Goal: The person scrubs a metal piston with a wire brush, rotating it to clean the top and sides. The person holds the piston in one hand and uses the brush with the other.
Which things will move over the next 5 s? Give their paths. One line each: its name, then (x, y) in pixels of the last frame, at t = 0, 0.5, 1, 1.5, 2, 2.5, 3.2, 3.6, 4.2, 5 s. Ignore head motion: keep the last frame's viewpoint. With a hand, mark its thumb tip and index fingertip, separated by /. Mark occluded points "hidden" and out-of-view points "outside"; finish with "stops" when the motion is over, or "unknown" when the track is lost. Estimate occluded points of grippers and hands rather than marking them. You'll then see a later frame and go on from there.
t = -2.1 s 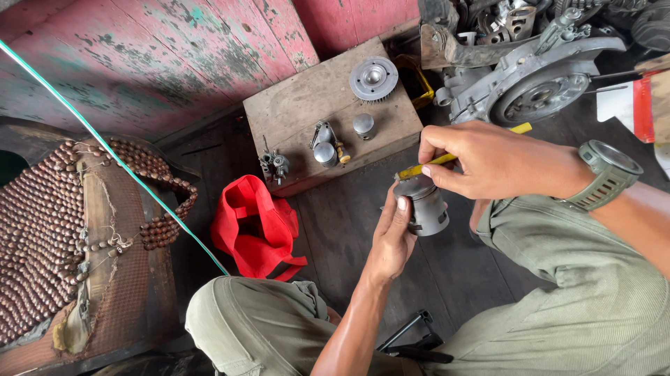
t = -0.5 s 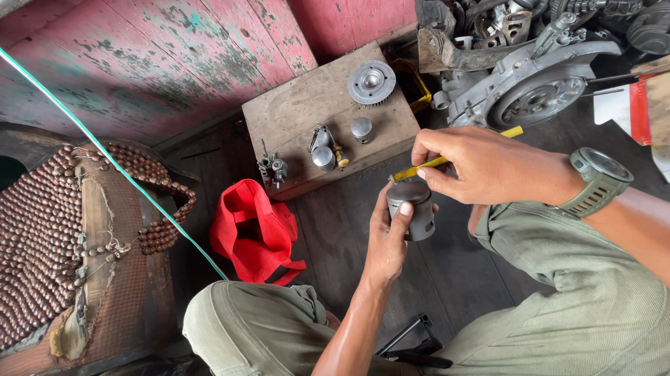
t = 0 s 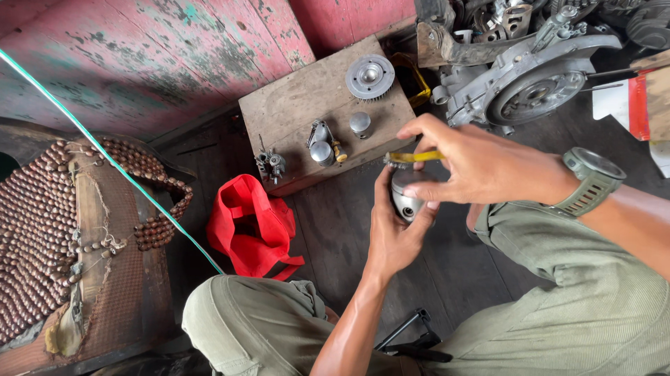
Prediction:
metal piston: (409, 195) (413, 192) (407, 203) (406, 202) (406, 201) (398, 200) (404, 202) (396, 199) (398, 200) (403, 198)
yellow-handled wire brush: (421, 157) (417, 163) (402, 202) (402, 196) (412, 171) (401, 209) (410, 177) (401, 214) (405, 197) (411, 183)
right hand: (413, 206)/(400, 141) (432, 161)/(442, 160) (420, 198)/(436, 208) (414, 192)/(438, 206) (432, 161)/(445, 166) (410, 209)/(434, 215) (424, 174)/(444, 187) (409, 208)/(440, 208) (414, 192)/(437, 195) (427, 181)/(429, 183)

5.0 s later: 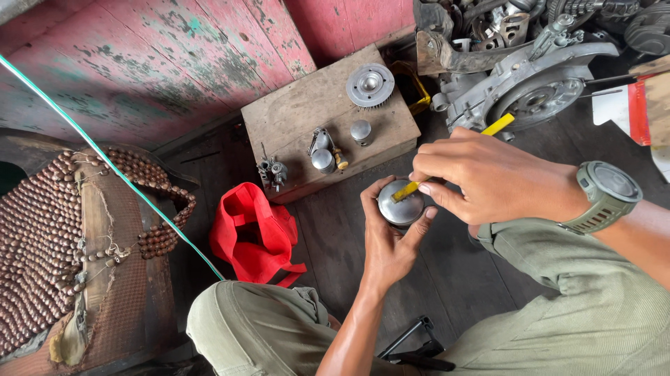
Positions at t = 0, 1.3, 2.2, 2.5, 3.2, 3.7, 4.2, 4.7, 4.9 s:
metal piston: (401, 204) (398, 203) (398, 203) (403, 202) (391, 202) (385, 200) (391, 198) (397, 199) (399, 197)
yellow-handled wire brush: (409, 189) (405, 204) (409, 188) (412, 175) (409, 200) (408, 200) (417, 195) (421, 180) (421, 177)
right hand: (425, 187)/(427, 188) (419, 205)/(435, 206) (423, 192)/(439, 197) (428, 174)/(443, 179) (425, 203)/(436, 205) (422, 200)/(433, 199) (435, 194)/(445, 195) (437, 182)/(452, 182) (435, 177)/(446, 177)

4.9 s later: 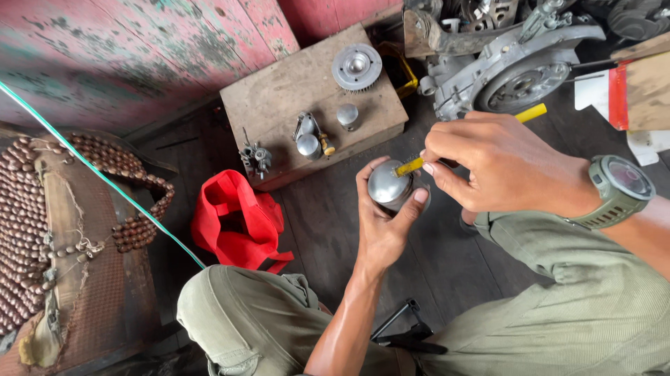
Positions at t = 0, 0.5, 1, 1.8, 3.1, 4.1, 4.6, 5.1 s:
left hand: (423, 194)/(390, 162) (425, 198)/(392, 165) (427, 198)/(393, 163) (431, 199)/(398, 164) (424, 196)/(391, 163) (430, 201)/(395, 165) (434, 201)/(399, 167) (428, 200)/(392, 165)
right hand: (429, 165)/(440, 164) (440, 165)/(450, 163) (439, 165)/(447, 165) (440, 167)/(448, 175) (437, 175)/(444, 179) (438, 179)/(448, 181) (440, 165)/(452, 168) (434, 171)/(451, 172)

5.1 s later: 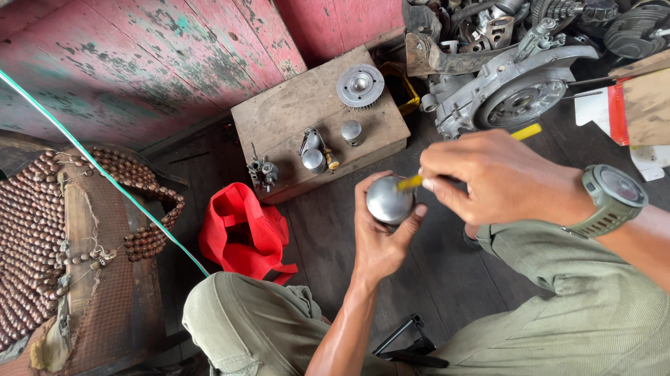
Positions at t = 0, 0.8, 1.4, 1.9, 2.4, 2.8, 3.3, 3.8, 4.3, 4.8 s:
metal piston: (390, 201) (387, 200) (388, 201) (407, 209) (388, 201) (396, 204) (407, 207) (396, 204) (395, 203) (388, 202)

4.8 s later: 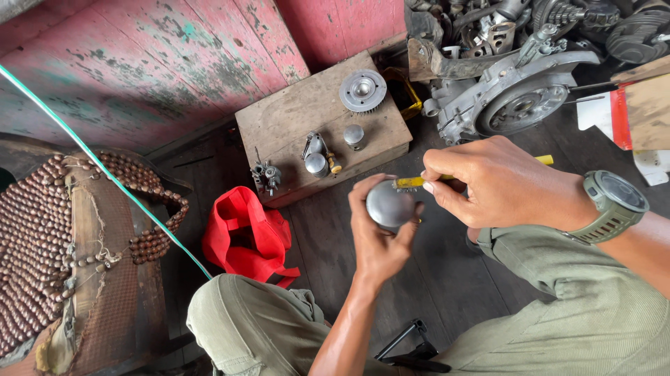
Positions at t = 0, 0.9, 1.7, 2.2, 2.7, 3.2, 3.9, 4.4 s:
metal piston: (390, 205) (405, 206) (407, 208) (404, 207) (411, 212) stops
yellow-handled wire brush: (416, 182) (414, 176) (410, 179) (415, 176) (406, 192) stops
left hand: (421, 208)/(383, 178) (435, 215)/(393, 184) (434, 216)/(395, 184) (435, 214)/(395, 180) (436, 219)/(405, 182) (438, 219)/(406, 186) (434, 220)/(406, 182) (439, 220)/(412, 184)
right hand: (433, 184)/(449, 191) (433, 183)/(440, 183) (426, 184)/(436, 187) (437, 180)/(447, 188) (422, 196)/(440, 205) (421, 199)/(432, 202) (420, 196)/(438, 200) (425, 196)/(435, 199)

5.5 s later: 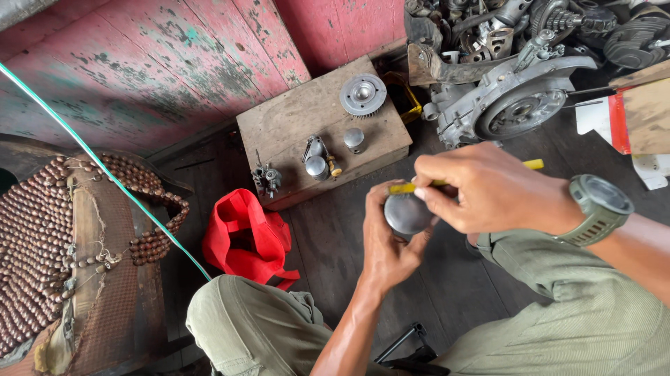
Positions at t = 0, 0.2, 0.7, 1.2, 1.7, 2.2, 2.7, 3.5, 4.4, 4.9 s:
yellow-handled wire brush: (407, 188) (416, 184) (406, 194) (405, 188) (406, 179) (399, 196) (403, 180) (405, 184) (404, 184) (396, 208)
right hand: (423, 193)/(432, 195) (435, 193)/(445, 197) (426, 196)/(438, 198) (422, 198)/(428, 202) (419, 177)/(438, 181) (412, 193)/(425, 197) (416, 179)/(425, 183) (416, 189)/(428, 192) (416, 183)/(425, 188) (411, 203)/(425, 209)

